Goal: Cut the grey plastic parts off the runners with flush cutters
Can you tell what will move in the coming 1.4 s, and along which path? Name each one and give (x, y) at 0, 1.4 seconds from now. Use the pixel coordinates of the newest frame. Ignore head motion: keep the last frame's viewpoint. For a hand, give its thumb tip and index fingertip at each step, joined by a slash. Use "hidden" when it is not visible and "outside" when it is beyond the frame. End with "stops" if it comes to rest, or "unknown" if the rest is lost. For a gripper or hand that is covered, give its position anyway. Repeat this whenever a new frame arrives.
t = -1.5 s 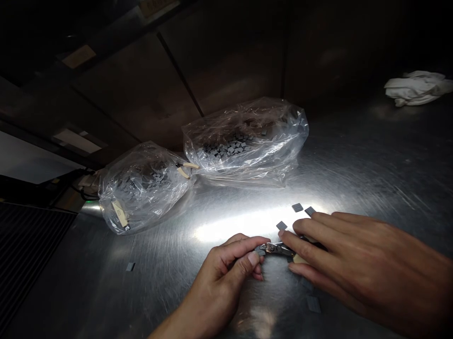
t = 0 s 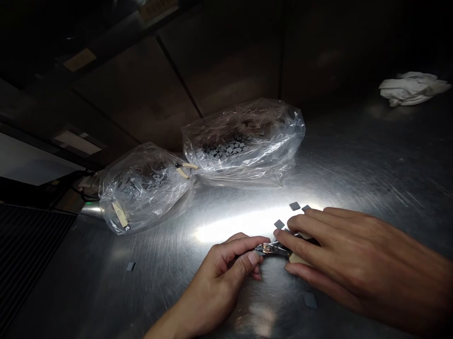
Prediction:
right hand: (292, 256)/(283, 246) (295, 257)/(292, 253)

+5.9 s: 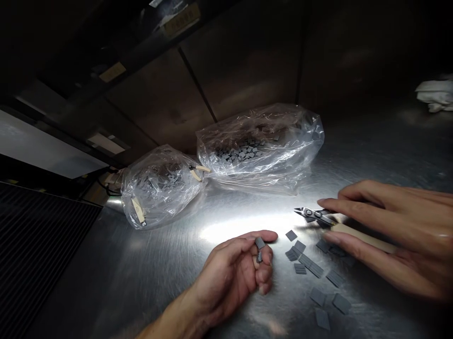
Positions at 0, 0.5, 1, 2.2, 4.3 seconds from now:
small grey plastic square: (260, 243) (264, 245) (268, 249) (260, 246) hidden
left hand: (257, 239)/(276, 236) (268, 248)/(284, 242) (276, 258)/(288, 246) (270, 249)/(281, 257) unknown

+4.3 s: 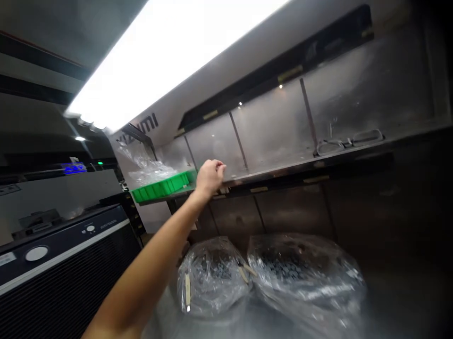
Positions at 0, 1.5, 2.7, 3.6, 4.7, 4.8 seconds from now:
left hand: (228, 163)/(224, 161) outside outside outside stops
right hand: (337, 337)/(320, 320) outside outside outside outside outside

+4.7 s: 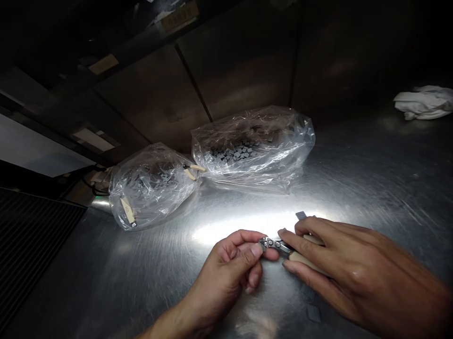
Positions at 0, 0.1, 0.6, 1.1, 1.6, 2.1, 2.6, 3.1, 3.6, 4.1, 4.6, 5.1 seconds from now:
flush cutters with cream handles: (284, 248) (284, 248) (285, 249) (285, 250) (285, 250) (285, 250) (289, 234) (289, 242) (287, 248) (287, 247) (290, 244) (286, 250)
small grey plastic square: (262, 246) (262, 246) (262, 247) (262, 247) (262, 247) (262, 247) (260, 245) (254, 242) (255, 246) (259, 244) (258, 245) (260, 248)
right hand: (295, 257)/(289, 251) (295, 257)/(288, 250) (295, 258)/(280, 239) (296, 261)/(289, 249) (296, 258)/(281, 242) (297, 259)/(284, 246) (300, 246)/(287, 233) (299, 252)/(286, 236) (300, 257)/(284, 236) (300, 258)/(286, 237) (302, 253)/(286, 228) (299, 258)/(287, 243)

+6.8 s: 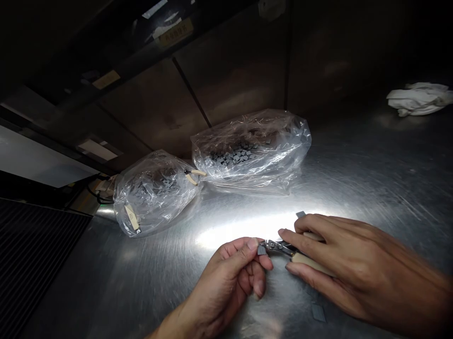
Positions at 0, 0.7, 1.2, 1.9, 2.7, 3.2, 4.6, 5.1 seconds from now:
flush cutters with cream handles: (285, 250) (302, 225) (316, 219) (300, 244) (291, 247) (289, 247) (286, 248) (285, 249)
small grey plastic square: (261, 250) (255, 246) hidden hidden (245, 255) stops
small grey plastic square: hidden (294, 248) (296, 249) (270, 244) (266, 245) stops
left hand: (259, 237)/(267, 257) (253, 238)/(259, 243) (295, 255)/(291, 251) (273, 239)/(270, 242) (273, 250)/(268, 237) stops
right hand: (299, 259)/(283, 241) (314, 238)/(295, 217) (326, 230)/(308, 208) (314, 254)/(294, 230) (303, 253)/(285, 234) (302, 252)/(289, 241) (297, 255)/(282, 239) (297, 257)/(292, 251)

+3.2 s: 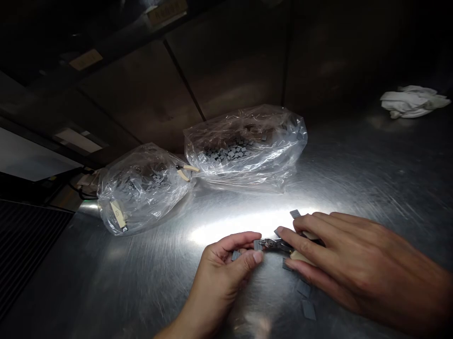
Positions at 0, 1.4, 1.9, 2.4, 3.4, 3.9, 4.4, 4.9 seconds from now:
flush cutters with cream handles: (283, 248) (280, 248) (279, 249) (280, 250) (284, 256) (287, 261) (290, 264) (293, 267)
small grey plastic square: (236, 255) (236, 255) (236, 255) (237, 256) (238, 259) (239, 261) (240, 263) (241, 264)
small grey plastic square: (258, 246) (258, 245) (257, 246) (258, 247) (262, 252) (264, 254) (266, 258) (268, 262)
left hand: (264, 252)/(260, 237) (264, 252)/(260, 238) (264, 252)/(260, 238) (265, 254)/(260, 238) (271, 258)/(265, 243) (274, 263)/(268, 247) (278, 269)/(270, 251) (282, 274)/(271, 254)
right hand: (296, 253)/(283, 241) (291, 256)/(275, 239) (290, 257)/(286, 251) (292, 257)/(285, 252) (298, 265)/(282, 248) (302, 271)/(281, 251) (306, 276)/(284, 254) (314, 283)/(290, 262)

